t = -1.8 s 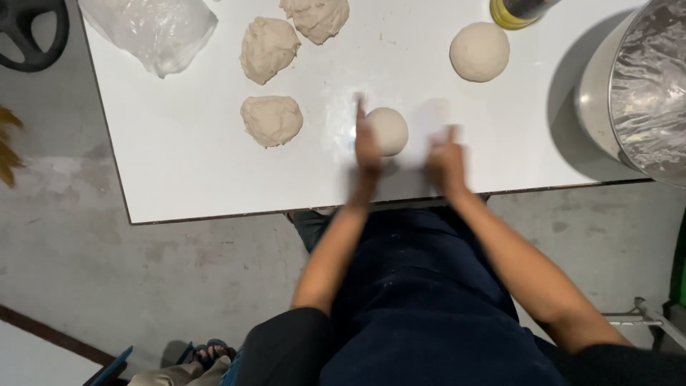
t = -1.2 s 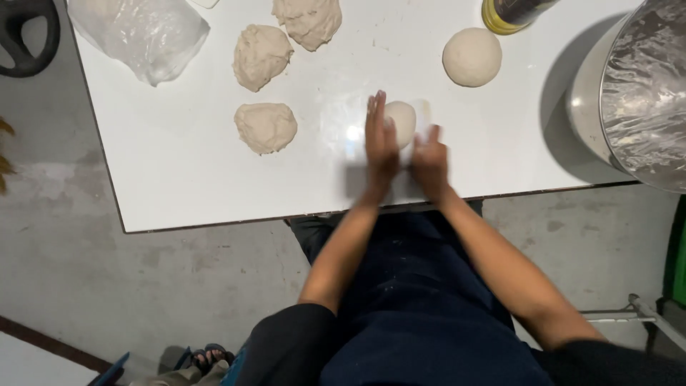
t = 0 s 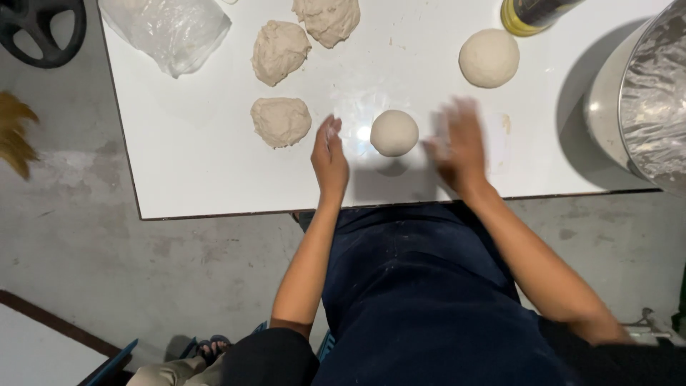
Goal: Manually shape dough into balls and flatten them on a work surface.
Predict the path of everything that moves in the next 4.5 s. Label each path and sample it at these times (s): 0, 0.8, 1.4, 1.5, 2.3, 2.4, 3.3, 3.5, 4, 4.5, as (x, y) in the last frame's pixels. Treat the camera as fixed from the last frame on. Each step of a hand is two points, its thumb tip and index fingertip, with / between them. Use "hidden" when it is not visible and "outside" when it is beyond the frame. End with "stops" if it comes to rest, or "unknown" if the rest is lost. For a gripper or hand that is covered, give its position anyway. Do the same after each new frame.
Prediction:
smooth dough ball: (394, 133) (401, 125) (405, 120) (405, 122) (397, 128) (395, 124) (387, 127) (390, 126) (385, 123) (397, 124)
left hand: (333, 135)/(332, 121) (389, 99)/(383, 69) (390, 103)/(378, 73) (389, 98)/(375, 67) (393, 144)/(382, 114) (392, 143)/(380, 115) (407, 145)/(400, 118) (413, 138)/(392, 100) (414, 140)/(412, 108) (398, 134)/(397, 102)
right hand: (428, 142)/(443, 110) (356, 125)/(354, 82) (360, 123)/(356, 84) (363, 127)/(360, 89) (358, 111)/(354, 83) (351, 117)/(359, 84) (408, 60)/(399, 34) (441, 38)/(431, 10) (415, 129)/(422, 96) (403, 158)/(399, 110)

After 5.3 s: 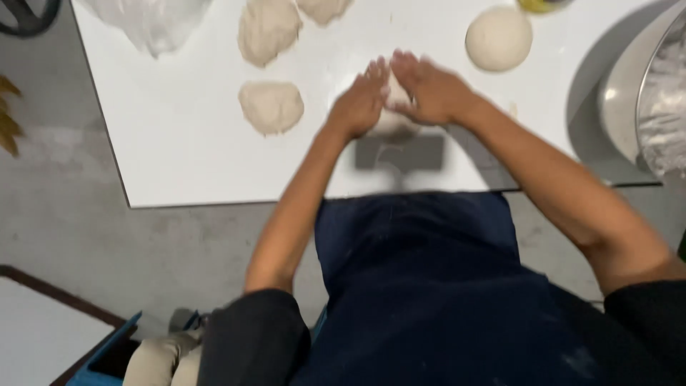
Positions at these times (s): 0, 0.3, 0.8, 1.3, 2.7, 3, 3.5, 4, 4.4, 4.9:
smooth dough ball: (392, 105) (391, 92) (393, 116) (393, 119) (409, 114) (409, 127) (407, 127) (402, 117) stops
white plastic dough scraper: (499, 120) (499, 120) (499, 120) (499, 120) (448, 113) (442, 143) (429, 148) (472, 112) (401, 60) (356, 82)
left hand: (386, 106)/(386, 74) (392, 134)/(385, 95) (403, 171)/(395, 141) (391, 163)/(385, 130) (401, 104)/(409, 83) (409, 102)/(420, 91) (413, 97)/(425, 93) (339, 138)/(345, 114) (341, 143)/(340, 118) (318, 174)/(326, 147)
right hand: (390, 120)/(395, 74) (390, 145)/(394, 96) (413, 176)/(411, 144) (413, 167)/(418, 121) (453, 122)/(467, 122) (445, 143)/(463, 141) (426, 153)/(443, 152) (469, 118)/(487, 107) (414, 68)/(418, 52) (386, 86)/(374, 81)

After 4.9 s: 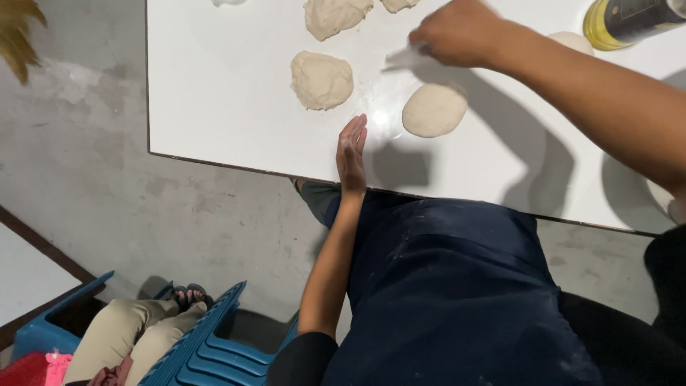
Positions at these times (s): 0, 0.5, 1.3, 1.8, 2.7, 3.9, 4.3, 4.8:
smooth dough ball: (434, 109) (434, 109) (452, 112) (452, 116) (457, 112) (475, 113) (464, 127) (444, 132)
white plastic dough scraper: (405, 59) (399, 148) (474, 112) (490, 96) (523, 112) (504, 106) (485, 134) (480, 132)
left hand: (344, 143)/(355, 119) (366, 115)/(380, 100) (455, 111)/(474, 101) (443, 127)/(440, 99) (399, 105)/(398, 94) (475, 122)/(470, 90) (459, 108)/(460, 78) (417, 94)/(427, 82)
right hand: (434, 71)/(423, 62) (413, 167)/(404, 149) (465, 119)/(474, 122) (490, 108)/(507, 106) (526, 113)/(529, 117) (498, 113)/(505, 118) (483, 139)/(488, 144) (478, 141)/(483, 141)

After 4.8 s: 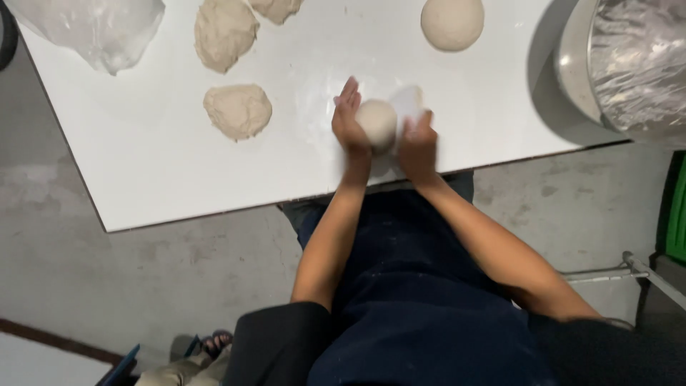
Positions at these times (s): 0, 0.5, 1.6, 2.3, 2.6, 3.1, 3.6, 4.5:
smooth dough ball: (375, 123) (374, 98) (379, 110) (395, 105) (421, 102) (379, 111) (394, 121) (376, 119)
white plastic dough scraper: (407, 110) (401, 84) (457, 90) (418, 99) (458, 95) (472, 110) (470, 95) (461, 100)
left hand: (331, 100)/(340, 83) (370, 110)/(359, 85) (321, 116)/(324, 105) (389, 108)/(381, 79) (330, 103)/(327, 87) (354, 102)/(351, 86) (342, 99)/(334, 94) (326, 111)/(313, 96)
right hand: (410, 119)/(417, 117) (403, 101)/(412, 99) (466, 90)/(472, 92) (420, 110)/(427, 110) (459, 102)/(467, 105) (483, 106)/(492, 112) (474, 98)/(480, 100) (471, 100)/(481, 96)

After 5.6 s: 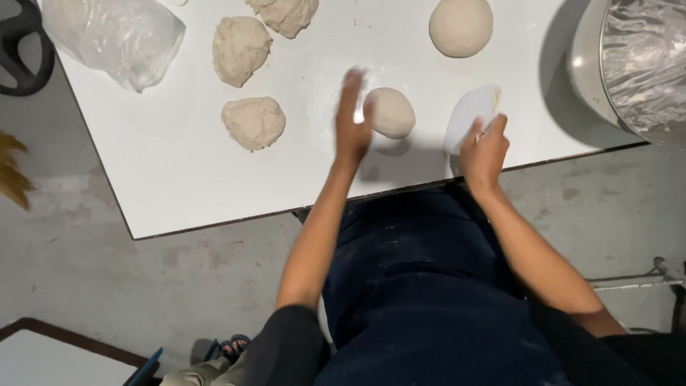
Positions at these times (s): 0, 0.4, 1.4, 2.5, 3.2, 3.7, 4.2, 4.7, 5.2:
smooth dough ball: (389, 113) (387, 114) (382, 104) (372, 112) (397, 111) (385, 111) (399, 103) (407, 97) (399, 92)
white plastic dough scraper: (472, 117) (458, 82) (410, 62) (384, 88) (422, 78) (400, 83) (423, 98) (473, 105) (456, 74)
left hand: (356, 104)/(351, 84) (338, 125)/(333, 112) (350, 132)/(346, 120) (361, 121)/(353, 101) (393, 142)/(385, 125) (385, 122)/(367, 102) (391, 101)/(379, 76) (385, 78)/(388, 54) (347, 113)/(343, 101)
right hand: (469, 122)/(470, 132) (470, 78)/(473, 84) (417, 76)/(426, 73) (390, 95)/(400, 88) (429, 92)/(441, 87) (413, 85)/(421, 86) (421, 108)/(426, 111) (483, 99)/(489, 103) (464, 76)/(470, 78)

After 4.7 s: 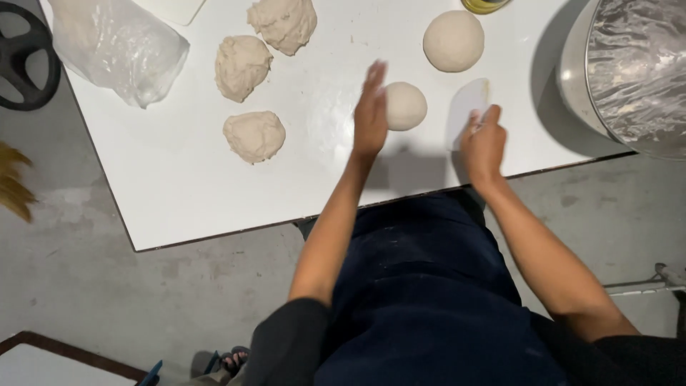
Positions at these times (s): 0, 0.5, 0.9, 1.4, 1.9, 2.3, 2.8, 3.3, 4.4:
smooth dough ball: (402, 106) (394, 101) (389, 107) (358, 133) (363, 122) (379, 136) (399, 113) (391, 121) (383, 138)
white plastic dough scraper: (467, 112) (449, 82) (409, 96) (461, 113) (377, 99) (450, 123) (421, 81) (404, 102) (420, 141)
left hand: (379, 88)/(382, 64) (343, 123)/(339, 111) (379, 113)/(369, 86) (331, 119)/(319, 101) (367, 137)/(348, 128) (336, 127)/(328, 106) (357, 141)/(343, 127) (378, 120)/(372, 100) (375, 117)/(381, 96)
right hand: (476, 106)/(483, 110) (456, 84)/(463, 86) (409, 103)/(413, 108) (472, 111)/(483, 113) (384, 102)/(393, 103) (457, 118)/(467, 123) (432, 92)/(438, 83) (409, 108)/(415, 111) (427, 138)/(432, 142)

